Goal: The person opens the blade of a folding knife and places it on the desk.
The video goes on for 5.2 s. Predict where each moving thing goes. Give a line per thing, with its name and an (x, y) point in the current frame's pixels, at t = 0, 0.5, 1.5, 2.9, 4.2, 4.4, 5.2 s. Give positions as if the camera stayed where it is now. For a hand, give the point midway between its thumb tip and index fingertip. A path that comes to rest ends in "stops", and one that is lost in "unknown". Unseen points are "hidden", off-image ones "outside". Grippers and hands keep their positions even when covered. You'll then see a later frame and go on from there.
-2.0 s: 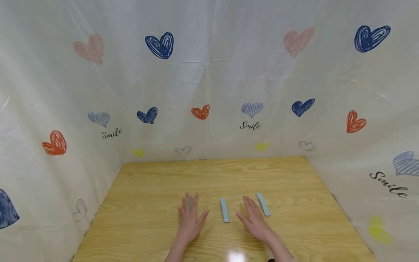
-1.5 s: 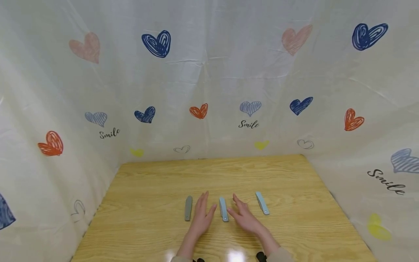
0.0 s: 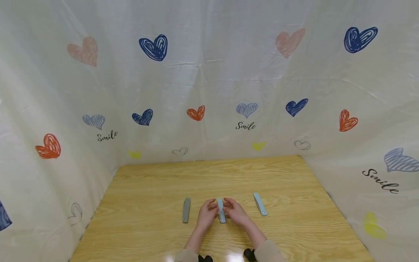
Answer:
right hand: (222, 205) (222, 206) (221, 207) (222, 199) (224, 200) (225, 199) (230, 198)

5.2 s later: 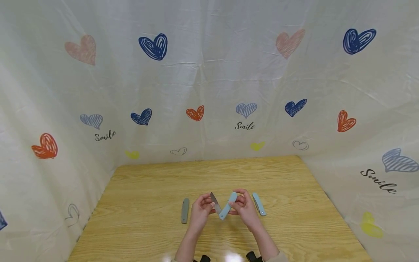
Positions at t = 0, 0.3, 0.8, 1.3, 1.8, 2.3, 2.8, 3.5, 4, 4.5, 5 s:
light blue folding knife: (227, 209) (227, 208) (229, 206) (228, 200) (227, 196) (228, 195) (226, 192) (225, 192) (225, 192) (225, 196) (224, 196)
left hand: (211, 201) (210, 202) (207, 201) (205, 197) (204, 196) (204, 195) (201, 194) (202, 196) (204, 199) stops
right hand: (230, 199) (232, 198) (235, 198) (239, 194) (239, 193) (241, 194) (241, 192) (239, 194) (235, 195) stops

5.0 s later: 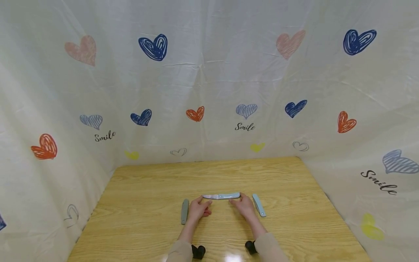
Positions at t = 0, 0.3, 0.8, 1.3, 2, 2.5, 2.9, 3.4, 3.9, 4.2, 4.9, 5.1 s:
light blue folding knife: (259, 205) (259, 205) (259, 205) (259, 205) (259, 205) (259, 207) (258, 208) (254, 209) (248, 208) (241, 212) (231, 219) (230, 220)
left hand: (204, 201) (203, 201) (206, 202) (227, 199) (250, 202) (254, 205) (254, 206) (251, 204) (246, 202) (238, 204) (226, 210) (225, 210)
right hand: (235, 199) (235, 199) (239, 197) (255, 196) (264, 200) (262, 202) (261, 204) (256, 204) (249, 202) (240, 204) (227, 209) (226, 210)

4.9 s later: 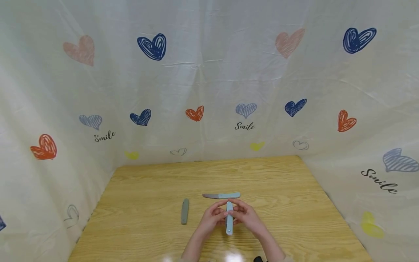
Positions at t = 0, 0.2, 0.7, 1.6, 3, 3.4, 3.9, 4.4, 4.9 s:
left hand: (226, 209) (224, 210) (223, 213) (224, 214) (219, 214) (215, 212) (210, 210) (205, 208) (203, 206)
right hand: (227, 208) (226, 209) (225, 211) (227, 212) (231, 212) (232, 211) (235, 212) (237, 211) (241, 208)

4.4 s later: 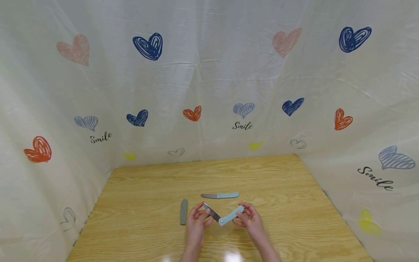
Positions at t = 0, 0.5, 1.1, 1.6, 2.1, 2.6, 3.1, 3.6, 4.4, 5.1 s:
light blue folding knife: (227, 218) (227, 212) (227, 208) (225, 207) (224, 208) (224, 208) (225, 203) (225, 206) stops
left hand: (203, 209) (201, 206) (200, 206) (198, 206) (199, 208) (199, 209) (201, 208) (202, 213) (204, 217) (205, 218)
right hand: (235, 211) (240, 208) (241, 206) (240, 206) (241, 208) (240, 208) (241, 204) (238, 207) (238, 214) (238, 214)

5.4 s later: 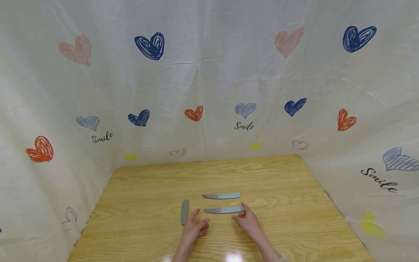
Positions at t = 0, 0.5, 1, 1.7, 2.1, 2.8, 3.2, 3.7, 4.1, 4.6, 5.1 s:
gray-green folding knife: (185, 213) (185, 213) (185, 213) (186, 212) (186, 215) (194, 216) (208, 220) (217, 226) (219, 230) stops
left hand: (200, 217) (181, 215) (170, 213) (176, 211) (177, 213) (186, 214) (201, 214) (212, 218) (214, 221) stops
right hand: (236, 212) (211, 212) (196, 210) (190, 210) (190, 212) (195, 208) (205, 209) (212, 215) (214, 219) (217, 218) (219, 219)

